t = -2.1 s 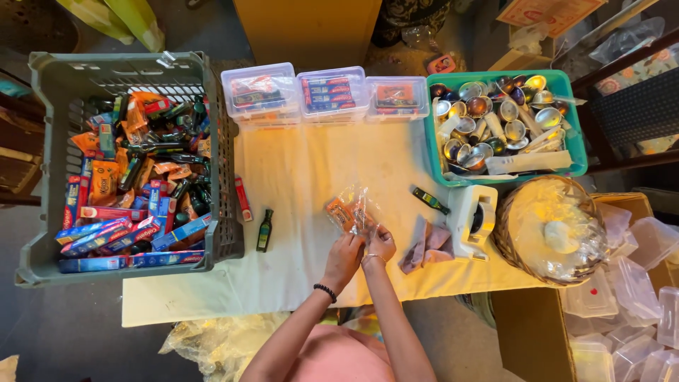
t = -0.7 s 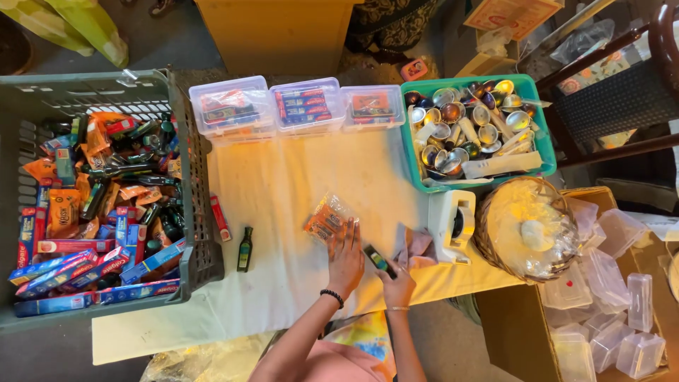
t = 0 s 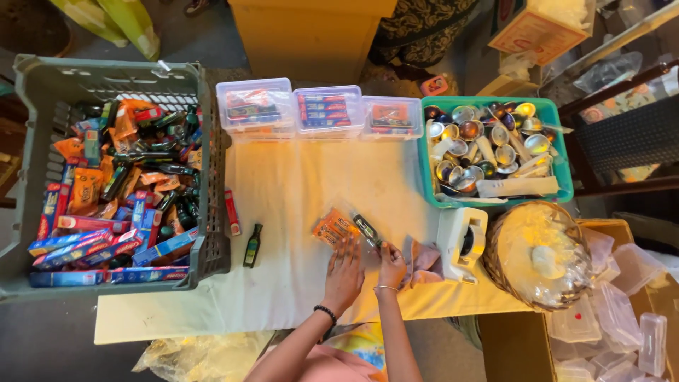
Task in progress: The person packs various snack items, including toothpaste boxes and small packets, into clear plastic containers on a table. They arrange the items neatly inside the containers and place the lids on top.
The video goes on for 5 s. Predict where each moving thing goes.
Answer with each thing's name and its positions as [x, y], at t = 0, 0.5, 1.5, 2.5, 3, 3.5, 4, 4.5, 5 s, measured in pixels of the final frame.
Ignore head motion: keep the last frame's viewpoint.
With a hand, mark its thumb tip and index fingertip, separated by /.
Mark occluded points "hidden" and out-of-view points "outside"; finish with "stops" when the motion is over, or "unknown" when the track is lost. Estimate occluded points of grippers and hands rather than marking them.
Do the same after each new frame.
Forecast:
clear bag of orange packets: [336, 226] [334, 225] [362, 239] [362, 239] [321, 233] [300, 226] stops
small dark green bottle: [366, 229] [349, 214] [374, 224] [374, 224] [343, 224] [335, 227] [326, 231] [318, 235] [318, 235]
small dark green bottle: [253, 246] [253, 235] [242, 219] stops
clear plastic lidded container: [615, 316] [615, 316] [615, 316] [600, 308] [611, 314] [404, 210] [320, 257] [349, 242] [362, 231]
left hand: [361, 269]/[355, 241] [264, 258]/[247, 238] [377, 267]/[380, 246] [381, 270]/[372, 255] [310, 257]/[315, 255] [303, 217]/[323, 203] [277, 227]/[316, 212] [286, 222]/[286, 214] [274, 235]/[272, 235]
right hand: [384, 244]/[385, 241] [374, 233]/[371, 227] [457, 340]/[449, 336] [586, 309]/[566, 309] [589, 317]/[581, 312] [427, 233]/[436, 216] [343, 260]/[348, 243] [380, 265]/[380, 262] [382, 263]/[389, 258]

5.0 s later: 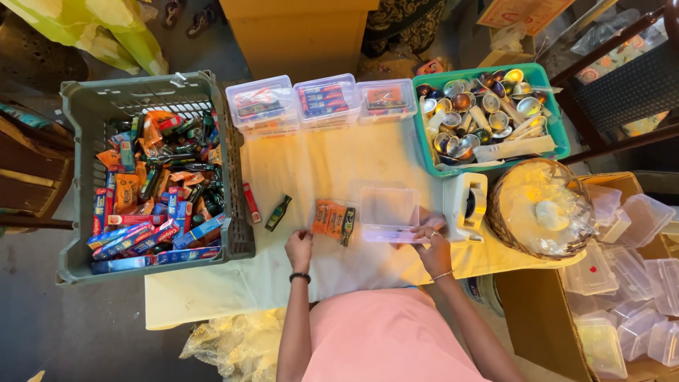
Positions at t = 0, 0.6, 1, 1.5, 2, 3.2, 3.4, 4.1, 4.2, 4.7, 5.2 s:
clear bag of orange packets: [330, 220] [316, 232] [318, 232] [379, 205] [387, 207] [370, 222] stops
small dark green bottle: [348, 225] [334, 236] [337, 234] [382, 222] [386, 223] [373, 238] [373, 238] hidden hidden hidden hidden
clear plastic lidded container: [389, 212] [391, 216] [391, 216] [391, 216] [391, 216] [387, 221] [382, 223] [376, 218] [376, 214] stops
left hand: [307, 231]/[305, 232] [304, 261]/[307, 259] [321, 257]/[323, 257] [351, 207]/[351, 209] [363, 208]/[356, 209] [349, 269]/[350, 241] [348, 262]/[343, 242] [349, 217]/[346, 206] stops
right hand: [409, 244]/[415, 239] [348, 209]/[346, 206] [326, 212]/[322, 209] [402, 204]/[404, 203] [404, 210]/[407, 209] [404, 273]/[402, 248] [395, 251]/[401, 235] [377, 210]/[381, 201] stops

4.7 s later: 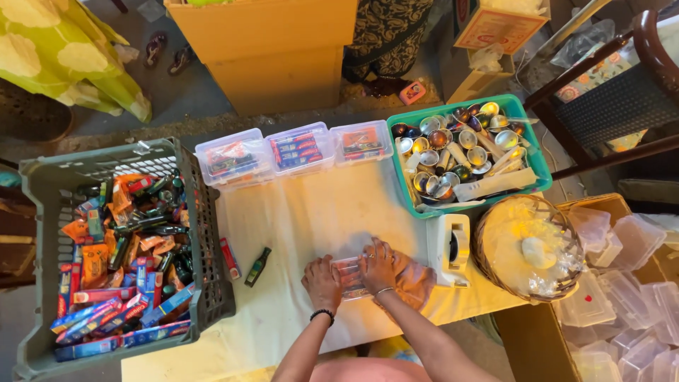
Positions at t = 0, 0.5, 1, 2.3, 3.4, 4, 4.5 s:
clear bag of orange packets: [349, 276] [349, 276] [349, 276] [349, 276] [374, 136] [364, 144] [363, 139]
clear plastic lidded container: [350, 278] [352, 278] [354, 283] [360, 278] [378, 135] [368, 141] [366, 135]
left hand: [334, 266]/[330, 257] [334, 265]/[328, 256] [334, 265]/[329, 258] [351, 275]/[346, 255] [357, 146]/[366, 157] [365, 153]/[364, 165] [358, 145]/[345, 163]
right hand: [360, 259]/[365, 250] [359, 258]/[365, 249] [360, 258]/[365, 250] [402, 293]/[387, 246] [425, 309]/[398, 261] stops

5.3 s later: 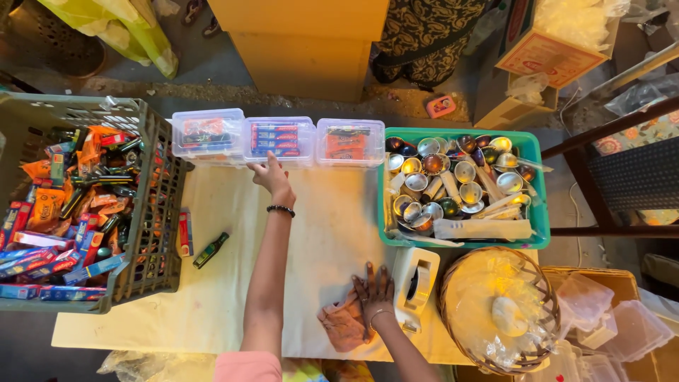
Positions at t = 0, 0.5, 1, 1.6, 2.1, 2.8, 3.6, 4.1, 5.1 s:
small dark green bottle: [210, 250] [210, 250] [210, 250] [210, 250] [210, 250] [225, 267] [264, 275] [285, 291] [302, 286]
pink cloth: [344, 324] [344, 324] [344, 324] [344, 324] [344, 324] [344, 324] [278, 284] [275, 280] [329, 318]
left hand: [268, 151]/[250, 162] [270, 150]/[256, 160] [284, 144]/[274, 159] [220, 137]/[215, 158] [227, 145]/[231, 156] [242, 266]/[229, 243] [264, 252]/[278, 254] [284, 281]/[297, 274] [299, 294]/[301, 270]
right hand: [366, 337]/[355, 273] [365, 326]/[353, 271] [362, 321]/[352, 270] [367, 339]/[356, 273] [369, 339]/[358, 272] [366, 328]/[356, 264] [303, 283]/[303, 275] [289, 261]/[299, 247] [341, 290]/[347, 275]

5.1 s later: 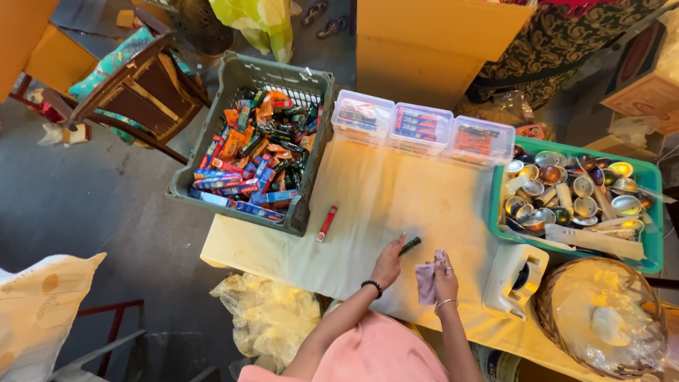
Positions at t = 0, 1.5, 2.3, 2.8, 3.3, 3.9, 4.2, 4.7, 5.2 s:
small dark green bottle: [407, 246] [403, 249] [407, 248] [412, 252] [416, 257] [405, 249] [405, 245] [400, 259] [399, 260]
pink cloth: [429, 280] [415, 251] [415, 248] [423, 248] [428, 257] [405, 253] [408, 254] [405, 256] [401, 255]
left hand: [396, 257]/[403, 234] [391, 255]/[396, 241] [398, 256]/[399, 245] [420, 260]/[425, 261] [404, 263]/[413, 264] [400, 246]/[395, 264] [404, 260]/[400, 266] [398, 271]/[391, 279] [403, 275]/[394, 287]
right hand: [438, 261]/[441, 251] [415, 254]/[411, 244] [414, 245]/[418, 241] [422, 239]/[433, 228] [440, 241]/[427, 238] [407, 235]/[400, 237] [409, 235]/[406, 245] [404, 238]/[403, 242] [402, 235]/[404, 242]

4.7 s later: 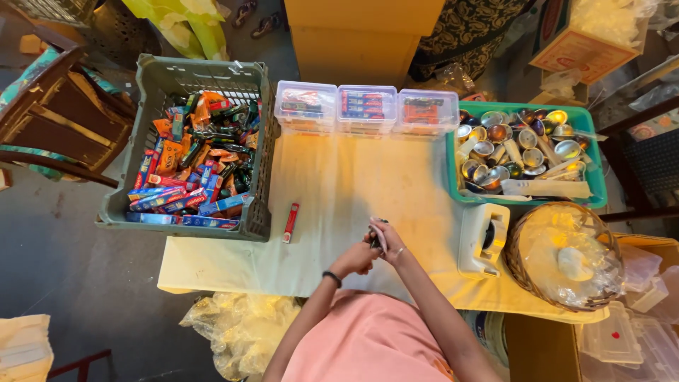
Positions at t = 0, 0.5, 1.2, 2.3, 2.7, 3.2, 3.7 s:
small dark green bottle: [376, 238] [374, 238] [374, 235] [354, 211] [336, 211] [355, 218] [351, 190]
pink cloth: [379, 233] [375, 232] [376, 222] [363, 239] [351, 246] [364, 237] [356, 239]
red and blue toothpaste box: [291, 223] [291, 223] [291, 223] [291, 223] [291, 223] [291, 223] [310, 216]
left hand: [375, 249]/[371, 259] [380, 251]/[374, 265] [368, 250]/[368, 250] [363, 242]/[356, 216] [344, 239]/[345, 223] [358, 262]/[338, 225] [316, 225]/[314, 220]
right hand: [375, 217]/[375, 221] [371, 213]/[375, 219] [368, 204]/[374, 212] [351, 223]/[347, 225] [341, 227]/[341, 238] [355, 235]/[360, 241] [355, 226]/[351, 229]

